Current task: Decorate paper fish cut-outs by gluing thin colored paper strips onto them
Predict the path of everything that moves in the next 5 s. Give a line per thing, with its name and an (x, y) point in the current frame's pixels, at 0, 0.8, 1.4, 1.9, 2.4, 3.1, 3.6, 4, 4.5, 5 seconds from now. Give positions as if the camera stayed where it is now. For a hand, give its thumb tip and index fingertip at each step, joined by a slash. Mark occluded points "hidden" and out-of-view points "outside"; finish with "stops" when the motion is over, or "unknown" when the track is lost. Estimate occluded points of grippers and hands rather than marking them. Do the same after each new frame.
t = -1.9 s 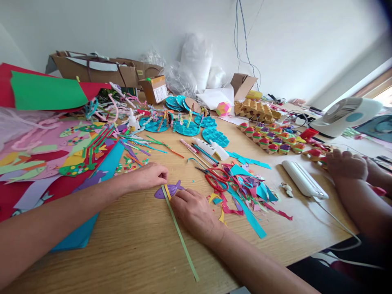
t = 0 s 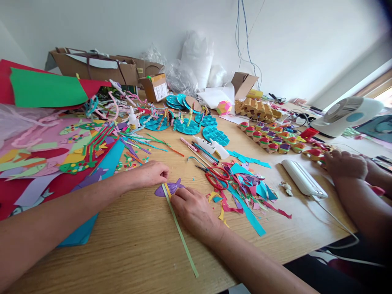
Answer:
long light green paper strip: (179, 230) (179, 230) (179, 230) (178, 230) (177, 230) (173, 214) stops
red-handled scissors: (213, 174) (213, 174) (213, 174) (213, 174) (213, 174) (213, 174) (217, 171) (225, 172) (226, 178) (227, 175)
left hand: (164, 179)/(164, 183) (162, 179)/(163, 183) (165, 179)/(167, 185) (160, 183)/(169, 192) (157, 182)/(173, 189) (176, 235)/(187, 248) (207, 237)/(216, 248) (201, 226)/(212, 237) (198, 235)/(211, 245) (199, 231)/(213, 239)
right hand: (175, 203)/(174, 205) (178, 202)/(176, 205) (176, 205)/(175, 208) (175, 209)/(175, 210) (224, 183)/(220, 184) (222, 172)/(217, 172) (226, 175)/(222, 173) (228, 174)/(228, 174) (225, 185)/(233, 189) (223, 187)/(227, 182)

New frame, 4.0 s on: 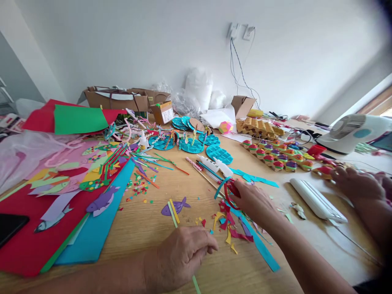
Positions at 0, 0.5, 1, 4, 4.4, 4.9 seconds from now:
red-handled scissors: (229, 191) (230, 197) (230, 195) (310, 173) (296, 177) (290, 181)
yellow paper scrap: hidden hidden hidden (285, 169) (278, 177) (260, 180)
left hand: (206, 247)/(217, 259) (204, 257)/(217, 269) (204, 253)/(219, 263) unknown
right hand: (232, 193)/(232, 193) (230, 205)/(238, 210) (228, 207)/(232, 201) (297, 169)/(310, 162) (282, 175)/(293, 165) (277, 179)/(284, 169)

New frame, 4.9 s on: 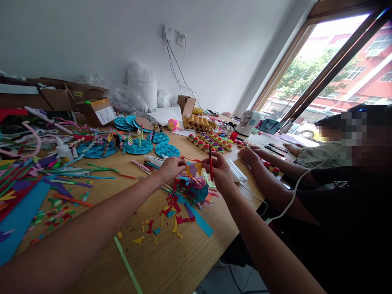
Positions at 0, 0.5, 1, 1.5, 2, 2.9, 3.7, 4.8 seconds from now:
red-handled scissors: (211, 163) (207, 169) (204, 175) (207, 204) (185, 234) (174, 249) (178, 239) (180, 229)
yellow paper scrap: (195, 167) (188, 163) (177, 153) (163, 171) (162, 184) (155, 181) (159, 184) (166, 195)
left hand: (184, 168)/(187, 171) (179, 165)/(180, 167) (175, 157)/(171, 157) (156, 178)/(150, 175) (151, 197)/(150, 193) (143, 194)/(142, 190) (148, 198)/(145, 194) (160, 207)/(155, 204)

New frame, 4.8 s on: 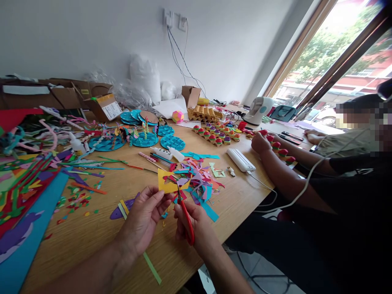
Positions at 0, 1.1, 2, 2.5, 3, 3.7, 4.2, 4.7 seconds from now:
red-handled scissors: (185, 213) (188, 193) (183, 186) (191, 192) (183, 199) (165, 247) (141, 274) (131, 284)
yellow paper scrap: (170, 182) (163, 202) (164, 202) (168, 201) (162, 196) (124, 211) (93, 242) (81, 257)
left hand: (166, 193)/(160, 190) (164, 192)/(164, 195) (165, 195)/(169, 184) (169, 203)/(168, 204) (167, 197)/(168, 202) (131, 206)/(133, 210) (100, 236)/(108, 236) (90, 251)/(98, 250)
right hand: (173, 203)/(175, 218) (171, 199)/(179, 192) (172, 196)/(173, 189) (178, 194)/(179, 192) (166, 201)/(173, 198) (151, 243)/(165, 251) (126, 270)/(142, 278) (117, 282)/(136, 290)

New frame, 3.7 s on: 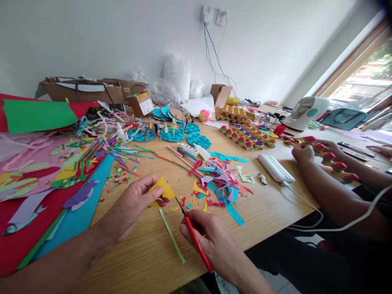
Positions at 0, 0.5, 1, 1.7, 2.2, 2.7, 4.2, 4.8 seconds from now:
red-handled scissors: (192, 232) (172, 248) (164, 253) (162, 247) (160, 252) (158, 256) (155, 235) (165, 251)
yellow paper scrap: (162, 192) (139, 210) (131, 219) (128, 220) (130, 225) (128, 234) (126, 241) (117, 223)
left hand: (167, 189)/(168, 193) (145, 207)/(149, 208) (137, 216)/(141, 217) (133, 215)/(137, 220) (136, 222)/(142, 225) (138, 230)/(139, 236) (134, 233)/(131, 247) (122, 221)/(124, 228)
right hand: (180, 225)/(192, 236) (160, 240)/(172, 251) (153, 247)/(167, 259) (152, 246)/(167, 258) (152, 246)/(166, 259) (149, 250)/(162, 263) (142, 247)/(146, 241) (151, 252)/(168, 256)

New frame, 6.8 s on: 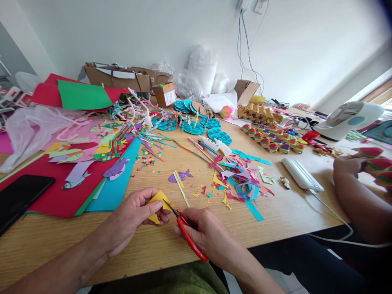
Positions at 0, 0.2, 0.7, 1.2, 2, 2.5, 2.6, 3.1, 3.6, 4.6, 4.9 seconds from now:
red-handled scissors: (186, 228) (186, 228) (184, 228) (183, 229) (183, 211) (185, 204) (185, 204) (189, 202) (185, 200) (198, 222) (192, 223)
yellow paper scrap: (159, 202) (159, 203) (160, 207) (160, 211) (154, 206) (160, 207) (160, 207) (161, 198) (165, 206) (155, 194) (158, 193)
left hand: (167, 203)/(168, 208) (166, 204)/(167, 209) (167, 207)/(169, 212) (167, 210)/(167, 216) (161, 206)/(157, 213) (163, 205)/(161, 210) (162, 204)/(161, 208) (162, 199)/(160, 204) (161, 200)/(155, 209) (158, 193)/(158, 199) (162, 192)/(164, 196)
right hand: (175, 227)/(188, 237) (175, 227)/(189, 237) (172, 227)/(189, 237) (171, 227)/(186, 237) (171, 222)/(176, 217) (176, 212)/(178, 208) (176, 210)/(178, 207) (177, 204)/(180, 201) (177, 204)/(180, 201) (186, 223)/(200, 224) (177, 226)/(193, 228)

